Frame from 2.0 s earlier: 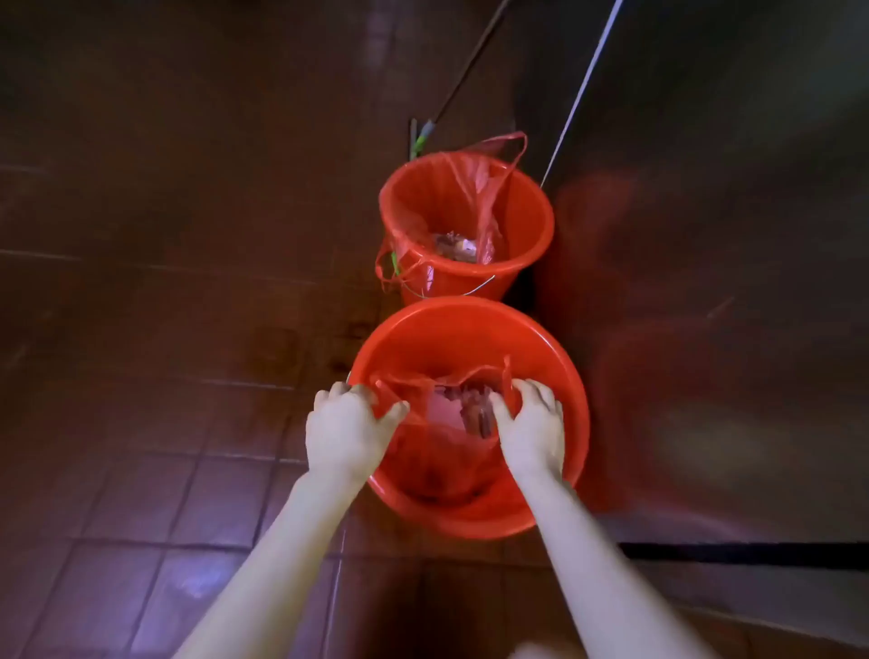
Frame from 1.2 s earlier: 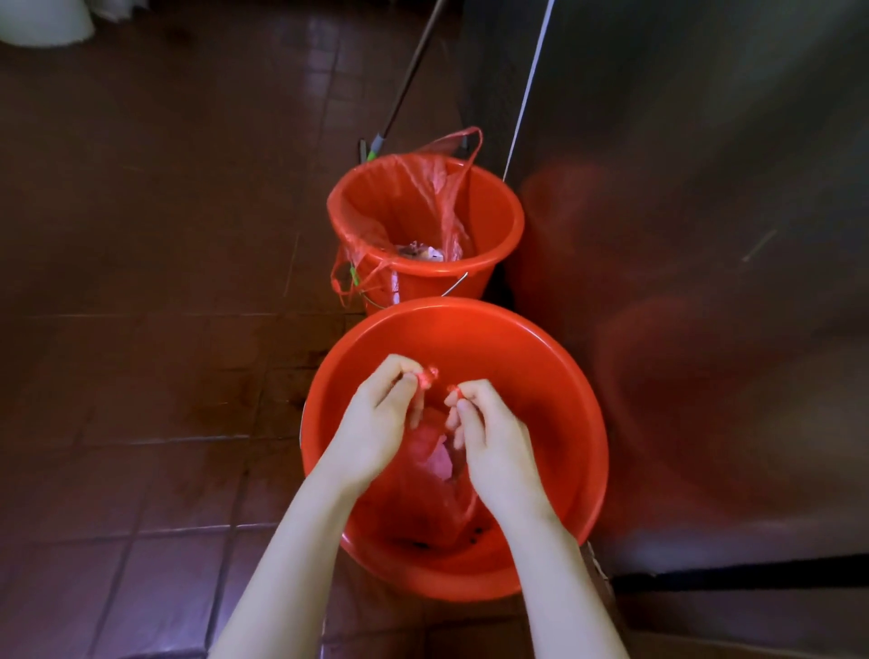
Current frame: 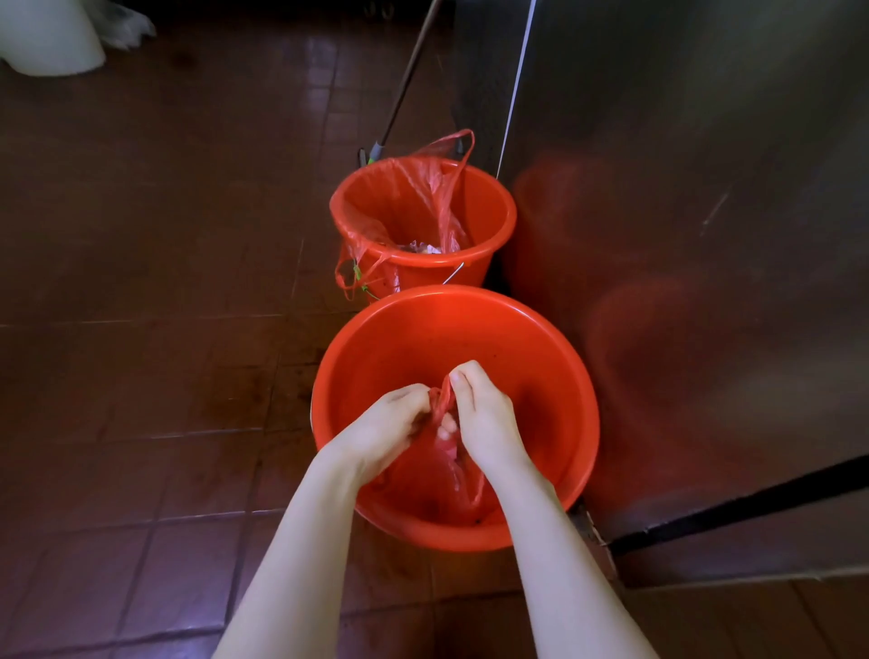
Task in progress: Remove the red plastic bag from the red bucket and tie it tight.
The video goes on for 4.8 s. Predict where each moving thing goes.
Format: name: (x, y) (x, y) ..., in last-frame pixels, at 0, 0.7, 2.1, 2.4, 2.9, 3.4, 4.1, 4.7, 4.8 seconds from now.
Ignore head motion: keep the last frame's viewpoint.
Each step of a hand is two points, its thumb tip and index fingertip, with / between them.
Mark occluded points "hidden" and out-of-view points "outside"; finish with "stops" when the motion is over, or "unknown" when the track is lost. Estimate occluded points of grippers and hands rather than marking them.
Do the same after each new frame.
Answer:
red plastic bucket: (455, 416) (455, 416) (455, 416) (455, 416) (454, 414) (263, 438) (200, 322) (194, 300) (190, 298)
red plastic bucket: (422, 228) (422, 228) (422, 228) (422, 228) (422, 228) (422, 228) (417, 243) (422, 265) (425, 278)
red plastic bag: (434, 469) (432, 476) (451, 442) (447, 456) (244, 306) stops
left hand: (428, 408)/(446, 428) (420, 401)/(394, 411) (375, 371)/(353, 369) (352, 410)/(347, 409) (402, 553)/(402, 509) (263, 577)/(256, 565) (257, 378)/(244, 373) (256, 330)/(244, 330) (257, 330)/(243, 326)
right hand: (451, 376)/(442, 389) (423, 438)/(421, 442) (480, 363)/(507, 360) (525, 403)/(538, 406) (567, 483)/(584, 445) (410, 433)/(413, 388) (414, 274)/(422, 238) (416, 298)/(408, 282) (424, 318)/(416, 302)

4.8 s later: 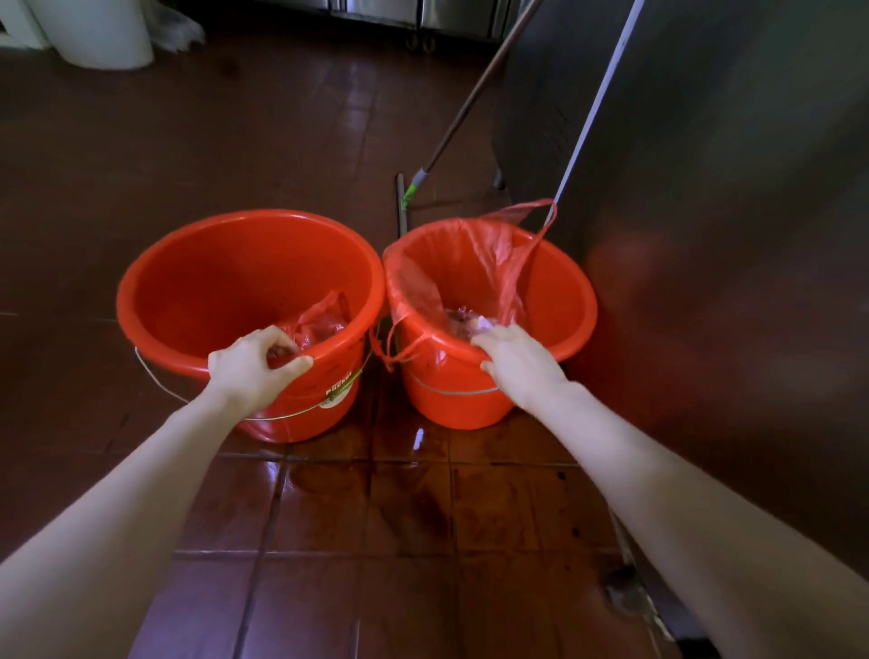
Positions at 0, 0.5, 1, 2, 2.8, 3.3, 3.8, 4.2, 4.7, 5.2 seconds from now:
red plastic bucket: (485, 318) (528, 445) (568, 528) (559, 549) stops
red plastic bag: (459, 283) (473, 407) (496, 483) (510, 507) (492, 544) (489, 554) (493, 551) (501, 550) (500, 555) (494, 553)
left hand: (311, 358)/(296, 351) (399, 469)/(362, 449) (330, 464)/(363, 428) (521, 406)/(529, 344) (479, 431)/(508, 426) (496, 434)/(486, 390) (506, 436)/(507, 469) (536, 452)/(554, 505) (514, 475)/(494, 484) (509, 415)/(480, 447)
right hand: (485, 362)/(476, 343) (509, 513)/(507, 502) outside/(519, 652) (627, 382)/(620, 361) unknown

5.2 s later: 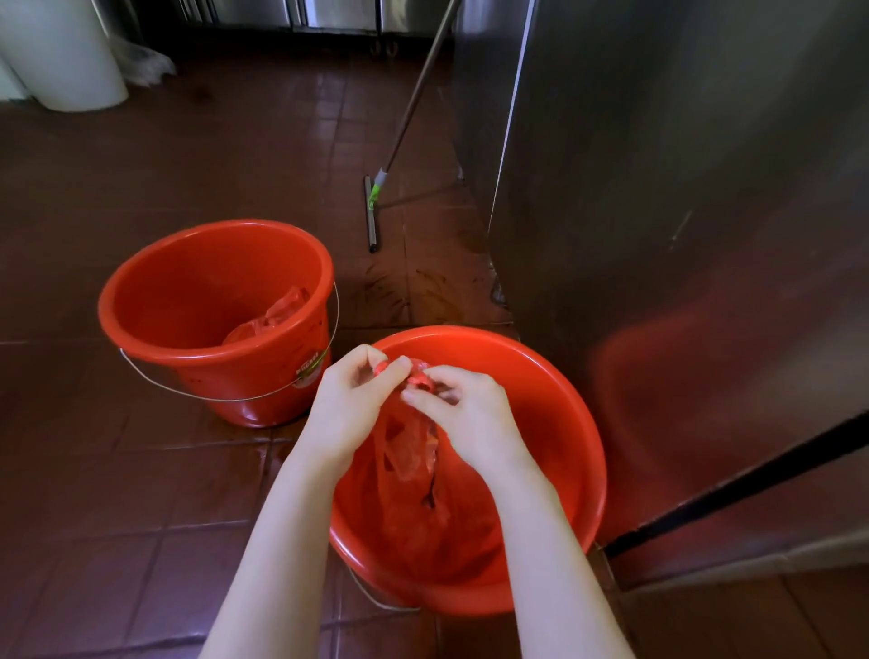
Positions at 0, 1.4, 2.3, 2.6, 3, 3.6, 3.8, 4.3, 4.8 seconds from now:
red plastic bucket: (221, 318) (221, 318) (221, 318) (221, 318) (214, 318) (166, 448) stops
red plastic bag: (269, 317) (269, 317) (269, 317) (269, 317) (269, 317) (269, 317) (254, 467) (146, 427) hidden
red plastic bag: (428, 482) (449, 495) (442, 486) (443, 477) (435, 474) (434, 478) (432, 475) (431, 400) hidden
left hand: (406, 357)/(387, 386) (269, 448)/(274, 452) (371, 560)/(366, 521) (351, 425)/(348, 400) (227, 357)/(226, 344) (218, 452)/(216, 425) (257, 474)/(245, 436) (93, 376)/(120, 377) unknown
right hand: (403, 389)/(404, 378) (500, 462)/(512, 467) (462, 462)/(456, 447) (465, 461)/(456, 441) (436, 442)/(442, 413) (451, 467)/(436, 447) (468, 463)/(451, 447) (481, 356)/(465, 334) unknown

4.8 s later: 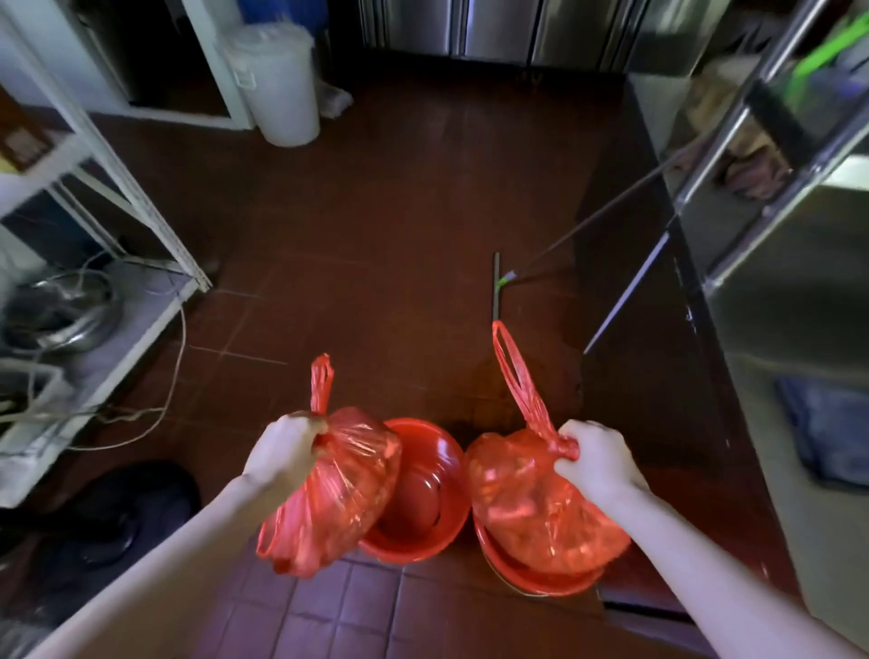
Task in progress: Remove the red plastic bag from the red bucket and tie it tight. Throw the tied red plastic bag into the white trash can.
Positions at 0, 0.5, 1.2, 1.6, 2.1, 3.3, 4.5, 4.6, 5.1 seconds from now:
red plastic bag: (330, 489) (138, 422) (103, 206) (170, 134) (247, 56) outside (342, 82) (340, 71) (324, 68)
red plastic bag: (540, 499) (405, 395) (299, 244) (316, 181) (359, 110) (377, 35) (372, 115) (370, 105) (367, 108)
left hand: (314, 451)/(323, 447) (126, 363)/(145, 355) (101, 173)/(114, 176) (174, 113)/(189, 115) (245, 45)/(255, 49) outside/(327, 0) (345, 83)/(343, 84) (344, 72)/(342, 74) (300, 27)/(296, 23)
right hand: (560, 460)/(557, 440) (388, 327)/(389, 318) (267, 163)/(269, 159) (292, 99)/(293, 96) (342, 40)/(343, 36) outside (365, 81)/(368, 83) (360, 71)/(362, 73) (310, 20)/(308, 20)

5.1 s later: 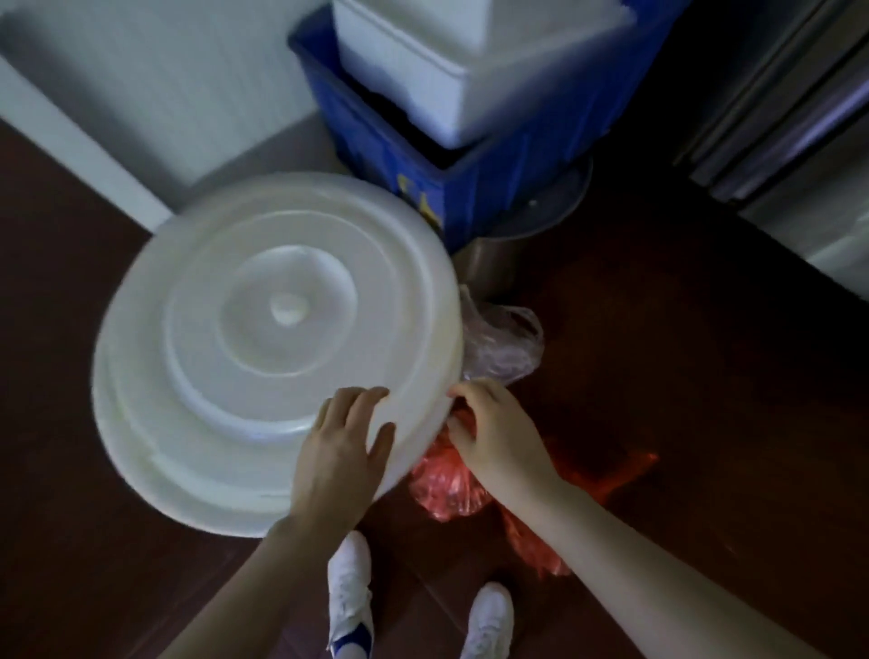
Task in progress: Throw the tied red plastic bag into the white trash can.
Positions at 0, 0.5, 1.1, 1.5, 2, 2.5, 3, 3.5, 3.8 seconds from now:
white trash can lid: (285, 323) (285, 323) (300, 327) (112, 443) outside (224, 593) (236, 584) stops
left hand: (386, 432)/(382, 395) (230, 409)/(230, 360) (191, 431)/(194, 384) (28, 647)/(0, 592) outside outside outside outside outside/(282, 617)
right hand: (451, 416)/(448, 389) (272, 328)/(269, 298) (256, 332)/(249, 318) (26, 460)/(16, 451) outside (187, 621)/(192, 623) (190, 618)/(181, 601) (246, 643)/(244, 597) (441, 607)/(436, 557)

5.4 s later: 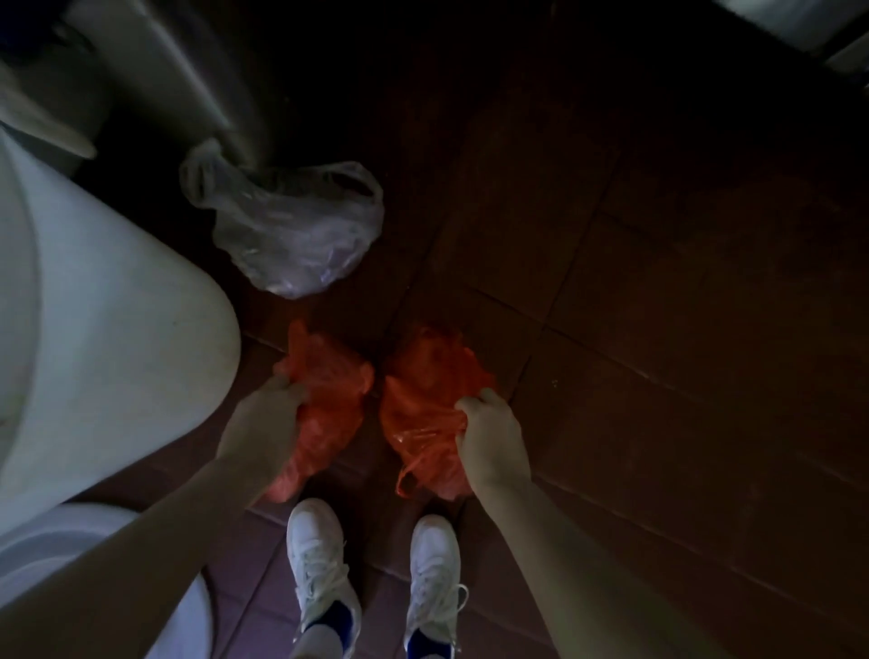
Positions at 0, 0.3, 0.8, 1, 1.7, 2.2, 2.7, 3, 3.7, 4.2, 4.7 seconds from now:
red plastic bag: hidden (289, 446) hidden hidden outside outside outside outside hidden hidden hidden
red plastic bag: (433, 412) (473, 429) hidden hidden outside (73, 312) (56, 309) (56, 309) (56, 309) hidden hidden
white trash can lid: (102, 591) (102, 591) (102, 591) (102, 591) (102, 591) (102, 591) (102, 591) (102, 591) (102, 591) (102, 591) (69, 649)
right hand: (472, 414)/(454, 394) (534, 463)/(514, 412) unknown

